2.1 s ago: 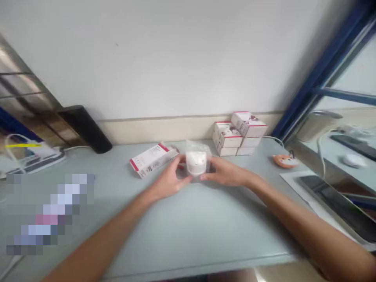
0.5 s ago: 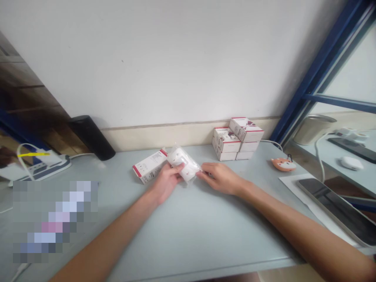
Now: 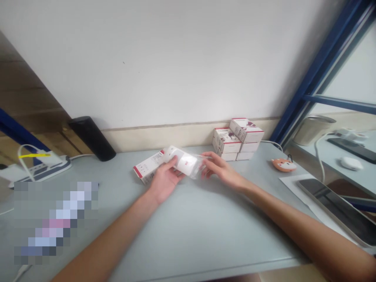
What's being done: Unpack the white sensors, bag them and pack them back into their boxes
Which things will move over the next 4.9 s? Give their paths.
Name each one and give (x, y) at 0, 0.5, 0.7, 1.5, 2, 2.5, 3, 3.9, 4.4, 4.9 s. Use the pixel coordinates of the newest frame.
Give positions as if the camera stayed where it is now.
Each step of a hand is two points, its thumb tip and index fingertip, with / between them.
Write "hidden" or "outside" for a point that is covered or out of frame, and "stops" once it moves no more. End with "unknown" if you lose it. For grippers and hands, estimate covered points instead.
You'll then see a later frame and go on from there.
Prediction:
white sensor in clear plastic bag: (183, 162) (184, 163) (184, 163) (193, 160) (191, 164) (192, 154) (190, 171) (206, 153) (202, 154) hidden
white and red sensor box: (149, 166) (149, 166) (149, 166) (149, 166) (149, 166) (149, 166) (149, 166) (165, 161) (184, 168) (187, 165)
left hand: (179, 157)/(180, 153) (183, 159)/(183, 152) (183, 160)/(182, 153) (191, 169)/(189, 154) (182, 158)/(182, 160) (181, 163)/(184, 159) (184, 157)/(184, 170) (170, 165)/(169, 150) (187, 172)/(192, 157) (193, 172)/(178, 144)
right hand: (203, 159)/(201, 159) (198, 165)/(197, 165) (199, 164)/(200, 161) (213, 156)/(214, 151) (207, 161)/(203, 158) (211, 154)/(208, 148) (196, 188)/(192, 155) (201, 167)/(211, 139) (198, 168)/(207, 143) (203, 179)/(190, 163)

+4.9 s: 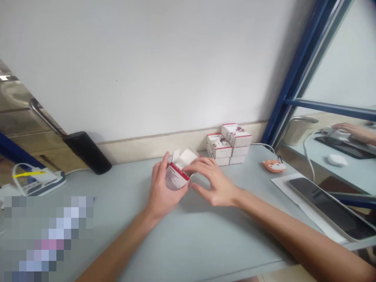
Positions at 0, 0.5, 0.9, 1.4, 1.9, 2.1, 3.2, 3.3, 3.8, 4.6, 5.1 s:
white and red sensor box: (177, 175) (178, 178) (176, 181) (178, 185) (178, 186) (178, 187) (185, 187) stops
left hand: (186, 180)/(169, 154) (189, 183)/(166, 162) (176, 175)/(165, 162) (187, 185)/(172, 174) (184, 185)/(172, 177) (184, 186)/(172, 177) (183, 185)/(177, 182) (184, 185)/(177, 181) (187, 185)/(182, 182) (185, 184)/(179, 181) (182, 183)/(176, 169)
right hand: (194, 187)/(181, 172) (216, 151)/(214, 141) (214, 149)/(212, 148) (194, 178)/(193, 177) (194, 179)/(191, 179) (194, 180)/(186, 174) (223, 151)/(221, 146) (221, 149)/(221, 147) (211, 172)/(189, 173) (204, 180)/(184, 169) (198, 178)/(192, 163)

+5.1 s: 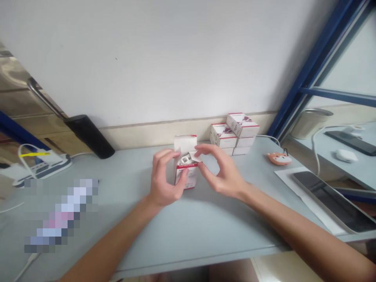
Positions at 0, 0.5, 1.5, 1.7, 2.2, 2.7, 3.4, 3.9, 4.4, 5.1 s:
white and red sensor box: (187, 172) (184, 171) (187, 172) (189, 172) (194, 172) (191, 172) (191, 173) (190, 166) (186, 162) (181, 164)
left hand: (184, 170)/(179, 155) (186, 168)/(188, 159) (185, 171)/(180, 156) (186, 170)/(182, 159) (192, 172)/(180, 156) (189, 170)/(187, 157) (187, 168)/(186, 159) (188, 176)/(178, 149) (193, 182)/(184, 152) (192, 183)/(172, 148)
right hand: (201, 166)/(196, 151) (196, 167)/(192, 153) (200, 163)/(195, 161) (202, 159)/(200, 162) (199, 161)/(198, 159) (198, 160)/(196, 160) (197, 163)/(194, 162) (191, 178)/(194, 148) (193, 179)/(188, 154) (195, 174)/(186, 167)

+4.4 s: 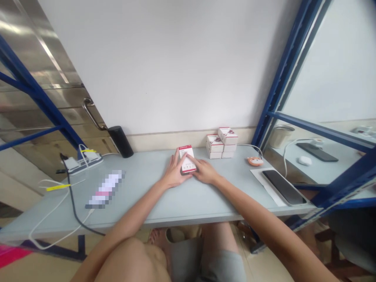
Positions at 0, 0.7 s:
left hand: (191, 174)/(186, 153) (190, 174)/(178, 150)
right hand: (192, 172)/(189, 154) (193, 169)/(186, 164)

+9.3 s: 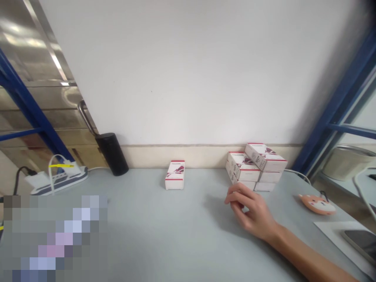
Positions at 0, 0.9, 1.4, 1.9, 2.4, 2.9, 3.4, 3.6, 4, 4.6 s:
white and red sensor box: (243, 167) (243, 167) (242, 164) (210, 194) (217, 199) (220, 206) (225, 215) (222, 221) (222, 209) (213, 208)
right hand: (235, 201)/(227, 206) (245, 181)/(237, 166) (247, 180)/(238, 166) (220, 219)/(224, 194) (220, 218)/(220, 184) (227, 219)/(225, 192) (244, 186)/(231, 181) (228, 194)/(220, 192) (227, 208)/(222, 187) (235, 223)/(217, 202)

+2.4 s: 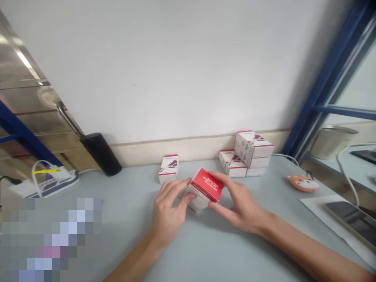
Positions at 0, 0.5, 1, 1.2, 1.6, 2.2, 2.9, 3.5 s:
white and red sensor box: (201, 190) (206, 197) (208, 205) (205, 211) (204, 200) (194, 200) (199, 205) (196, 198)
left hand: (189, 192)/(192, 183) (201, 212)/(197, 178) (198, 211)/(211, 207) (206, 221)/(235, 233) (203, 211)/(216, 213) (204, 213)/(215, 214) (200, 212)/(202, 212) (196, 207)/(196, 193)
right hand: (211, 207)/(210, 175) (217, 207)/(215, 182) (232, 175)/(221, 171) (217, 184)/(210, 182) (217, 197)/(211, 178) (224, 210)/(204, 193) (212, 225)/(203, 209) (217, 202)/(225, 203)

